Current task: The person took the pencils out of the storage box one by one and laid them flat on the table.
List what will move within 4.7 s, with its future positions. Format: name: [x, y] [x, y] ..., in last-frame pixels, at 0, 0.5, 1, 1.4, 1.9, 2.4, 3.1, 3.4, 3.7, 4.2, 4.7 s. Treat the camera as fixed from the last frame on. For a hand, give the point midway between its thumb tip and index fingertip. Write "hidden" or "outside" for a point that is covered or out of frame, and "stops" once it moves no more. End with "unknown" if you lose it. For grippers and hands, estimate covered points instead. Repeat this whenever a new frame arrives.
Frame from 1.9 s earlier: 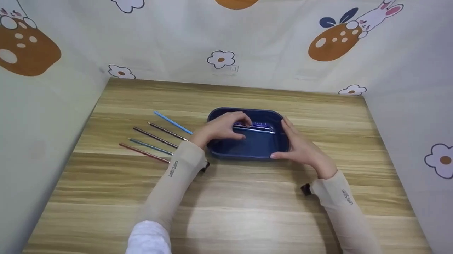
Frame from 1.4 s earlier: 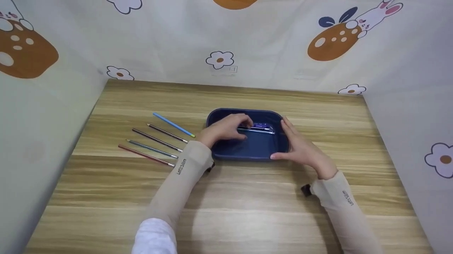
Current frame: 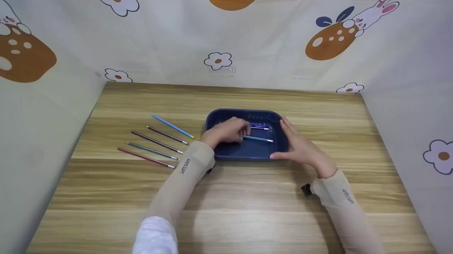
teal striped pencil: [246, 137] [244, 130] [243, 127] [221, 129] [183, 139] [156, 162] [140, 172] [136, 168] stops
left hand: [241, 139] [238, 132] [234, 129] [212, 131] [175, 141] [150, 165] [134, 175] [131, 170] [131, 169] [139, 165] [157, 155]

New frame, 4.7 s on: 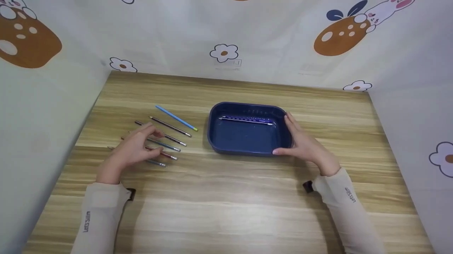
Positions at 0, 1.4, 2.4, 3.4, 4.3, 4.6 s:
black pencil: [246, 121] [246, 121] [246, 121] [247, 121] [245, 134] [246, 131]
left hand: [160, 145] [219, 132] [239, 131] [239, 127] [233, 135] [235, 133]

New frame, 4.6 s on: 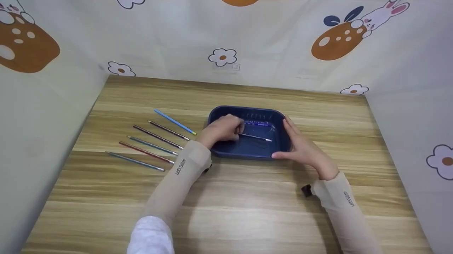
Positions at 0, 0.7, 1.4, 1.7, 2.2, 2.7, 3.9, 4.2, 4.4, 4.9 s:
black pencil: [245, 135] [253, 128] [222, 113] [209, 109] [193, 105] [183, 106] [186, 116] stops
left hand: [234, 137] [238, 130] [208, 116] [196, 110] [181, 104] [175, 107] [177, 117] [182, 114] [187, 112] [200, 109]

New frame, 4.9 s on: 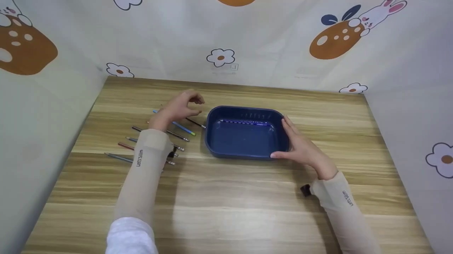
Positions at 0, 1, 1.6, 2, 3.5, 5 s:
purple-blue spotted pencil: [243, 122] [243, 122] [243, 122] [243, 122] [243, 122] [246, 131]
left hand: [199, 109] [224, 115] [234, 121] [237, 123] [239, 129] [238, 132]

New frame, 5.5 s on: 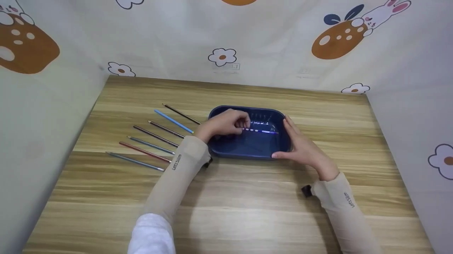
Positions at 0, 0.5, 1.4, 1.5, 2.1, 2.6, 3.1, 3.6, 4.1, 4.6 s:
purple-blue spotted pencil: [250, 130] [252, 130] [239, 131] [230, 130] [191, 133] [156, 149] [135, 164] [132, 173] stops
left hand: [241, 131] [241, 130] [226, 130] [220, 130] [184, 135] [152, 150] [128, 165] [123, 173] [123, 172] unknown

